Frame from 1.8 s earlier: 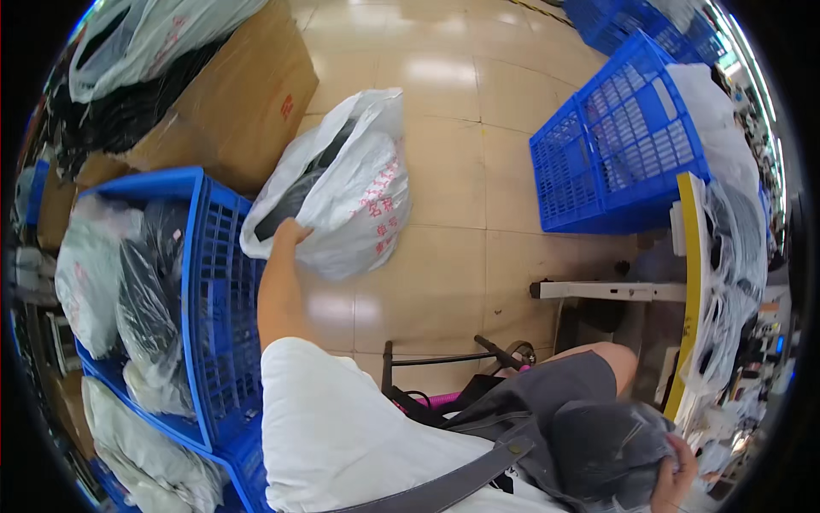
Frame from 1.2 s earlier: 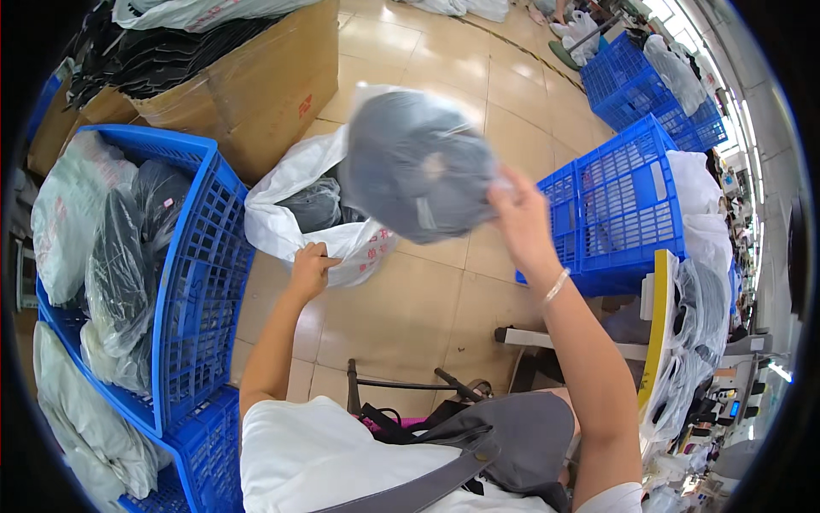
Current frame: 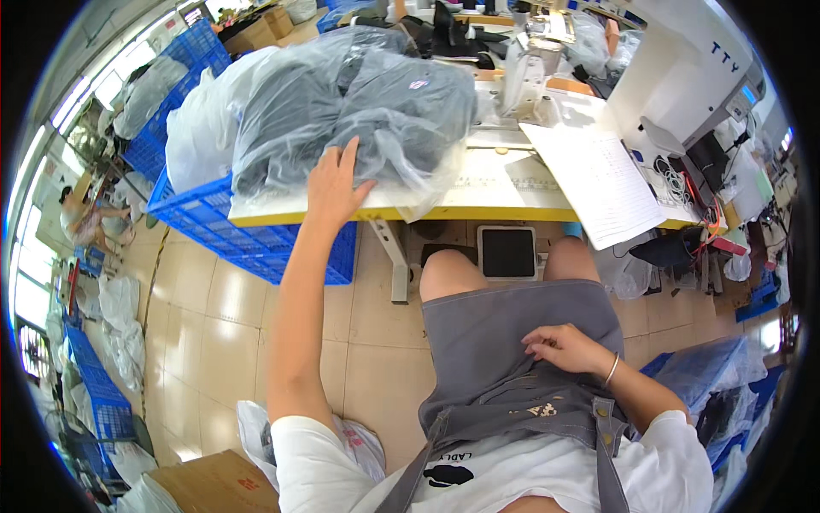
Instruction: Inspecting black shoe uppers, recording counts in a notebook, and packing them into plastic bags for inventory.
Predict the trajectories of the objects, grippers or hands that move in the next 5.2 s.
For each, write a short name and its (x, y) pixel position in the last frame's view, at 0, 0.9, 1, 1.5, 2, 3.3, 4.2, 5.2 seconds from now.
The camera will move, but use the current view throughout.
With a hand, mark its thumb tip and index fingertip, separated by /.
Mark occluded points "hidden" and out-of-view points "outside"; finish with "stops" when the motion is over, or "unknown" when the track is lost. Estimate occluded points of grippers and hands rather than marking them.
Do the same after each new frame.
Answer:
clear plastic bag with blue flower sticker: (407, 118) (413, 172) (415, 174) (448, 243) (517, 321) (528, 325) (526, 307) (526, 307)
stack of black shoe uppers: (407, 112) (406, 165) (408, 166) (434, 227) (505, 315) (633, 302) (543, 332) (552, 316)
left hand: (361, 182)/(353, 146) (324, 199)/(320, 187) (339, 191)/(334, 194) (421, 281)/(392, 259) (411, 318)/(407, 322) (533, 323)/(534, 289) (431, 332)/(464, 338) (556, 323)/(560, 318)
right hand: (535, 349)/(526, 344) (462, 210)/(466, 172) (472, 212)/(469, 179) (524, 264)/(513, 239) (590, 308)/(577, 304) (690, 304)/(688, 285) (616, 304)/(605, 288) (587, 288)/(581, 267)

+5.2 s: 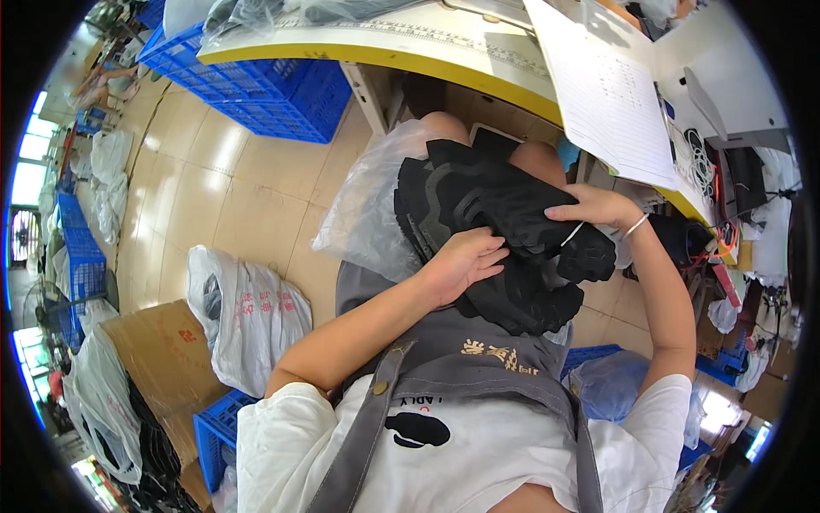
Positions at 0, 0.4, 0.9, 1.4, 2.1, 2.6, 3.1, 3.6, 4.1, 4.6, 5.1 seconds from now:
stack of black shoe uppers: (500, 231) (486, 230) (489, 249) (485, 243) (490, 248) (492, 244) (488, 237) stops
left hand: (497, 238)/(508, 236) (521, 231)/(527, 239) (485, 276)/(498, 249) (481, 275)/(494, 250) (484, 274)/(491, 244) (483, 274)/(489, 247) (478, 283)/(486, 252) (482, 284)/(490, 250) (482, 282)/(491, 246) stops
right hand: (552, 216)/(556, 193) (545, 287)/(556, 241) (511, 328)/(526, 294) (496, 312)/(520, 247) (542, 277)/(539, 240) (541, 286)/(535, 263) (525, 284)/(534, 246) (533, 279)/(536, 240) (527, 286)/(527, 243) (518, 288)/(518, 245) (523, 293)/(517, 244)

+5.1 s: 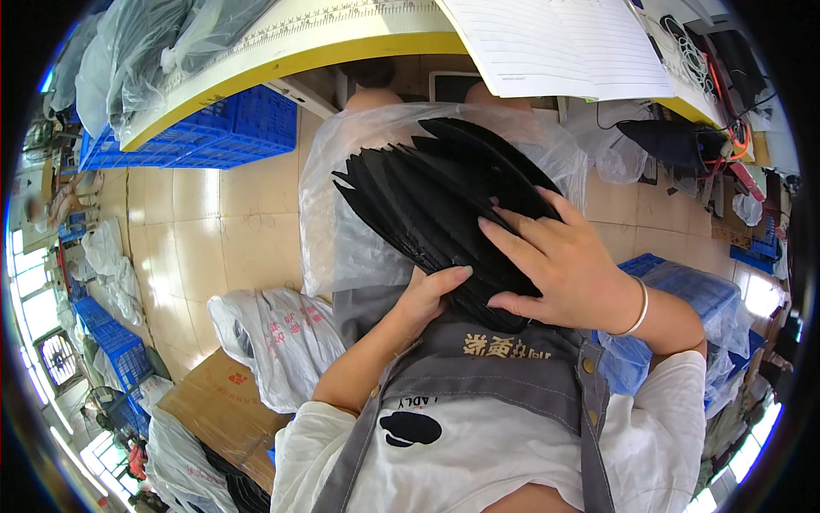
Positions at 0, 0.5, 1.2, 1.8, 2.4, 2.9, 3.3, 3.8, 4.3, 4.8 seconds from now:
stack of black shoe uppers: (459, 221) (458, 220) (462, 225) (477, 217) (473, 224) (475, 219) (464, 234) stops
ballpoint pen: hidden hidden hidden (631, 9) (631, 9) (663, 22) outside outside hidden outside
left hand: (468, 272)/(470, 215) (448, 256)/(465, 213) (442, 218)/(474, 203) (433, 209)/(492, 195) (432, 209)/(470, 195) (431, 214)/(484, 206) (433, 210)/(467, 201) (434, 224)/(461, 214) unknown
right hand: (520, 275)/(495, 224) (545, 245)/(515, 202) (543, 245)/(510, 214) (588, 200)/(564, 151) (669, 47)/(638, 11) (673, 43)/(657, 19) outside outside outside outside

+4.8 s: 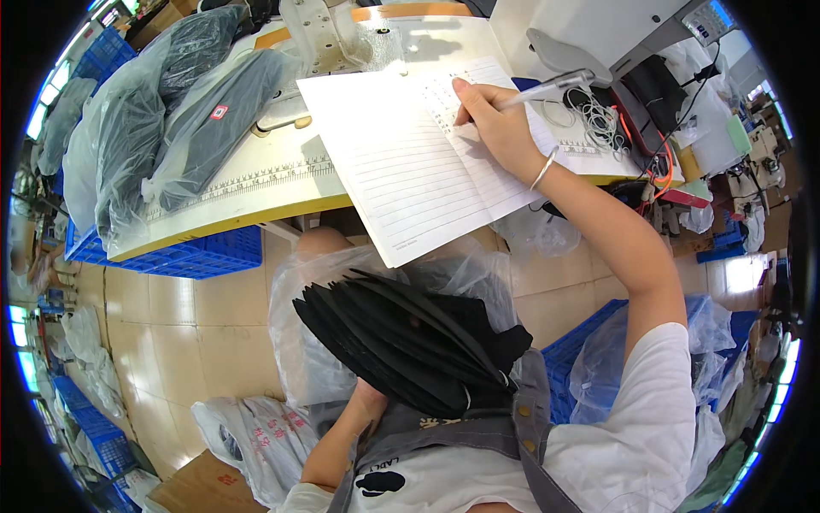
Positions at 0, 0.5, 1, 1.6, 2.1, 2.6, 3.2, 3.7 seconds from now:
stack of black shoe uppers: (413, 344) (413, 345) (418, 309) (456, 288) (418, 317) (422, 331) (418, 335) (417, 335)
ballpoint pen: (536, 92) (510, 95) (498, 108) (490, 109) (509, 102) (514, 97) stops
left hand: (382, 335)/(406, 321) (378, 328)/(404, 319) (384, 303)/(427, 288) (474, 288)/(482, 293) (373, 310)/(411, 294) (367, 313)/(406, 300) stops
right hand: (459, 83)/(457, 114) (456, 93)/(478, 113) (476, 76)/(471, 111) (481, 68)/(473, 96) (463, 88)/(472, 117) (456, 99)/(478, 123) stops

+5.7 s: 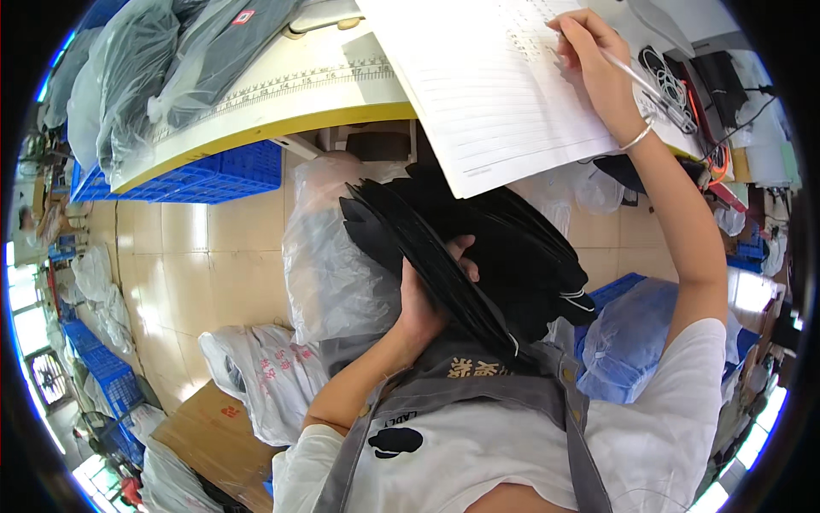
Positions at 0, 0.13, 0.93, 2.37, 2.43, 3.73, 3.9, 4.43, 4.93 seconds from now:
stack of black shoe uppers: (466, 259) (463, 260) hidden (440, 291) (440, 290) (458, 276) (459, 274) (456, 274) (449, 283)
ballpoint pen: (634, 80) (652, 61) hidden (592, 35) (598, 34) (626, 39) (622, 36) (624, 32) (630, 32)
right hand: (558, 17)/(552, 39) (565, 13)/(556, 40) (550, 15)/(560, 46) (554, 18)/(564, 48) (554, 19)/(564, 49) (565, 16)/(570, 44) (559, 11)/(565, 41) (560, 10)/(564, 38) (590, 14)/(588, 40)

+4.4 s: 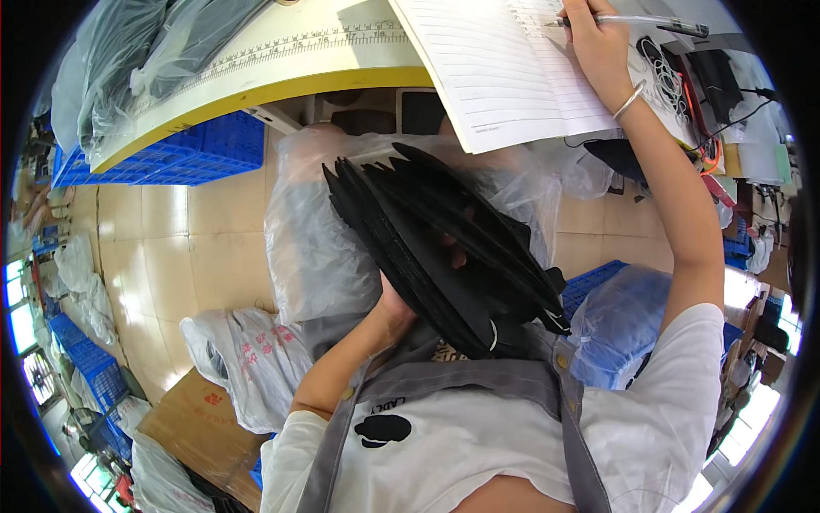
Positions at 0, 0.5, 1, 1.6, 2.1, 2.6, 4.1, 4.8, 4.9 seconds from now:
stack of black shoe uppers: (446, 250) (438, 259) (434, 266) (433, 263) (433, 264) (441, 254) (458, 243) (450, 239) (448, 235)
ballpoint pen: (630, 21) (635, 23) (618, 20) (617, 16) (614, 14) (643, 18) (613, 9) (683, 231) (585, 263)
left hand: (421, 228)/(448, 223) (414, 233)/(439, 237) (417, 228)/(442, 234) (417, 234)/(440, 240) (415, 234)/(438, 239) (400, 241)/(424, 243) (394, 225)/(445, 209) (384, 223)/(452, 209) (382, 224)/(454, 211)
right hand: outside/(569, 20) (596, 1)/(592, 26) (591, 0)/(585, 22) (579, 3)/(586, 31) (575, 5)/(582, 32) (590, 4)/(591, 28) (558, 0)/(573, 30) (591, 181)/(568, 172) (521, 271)/(496, 222)

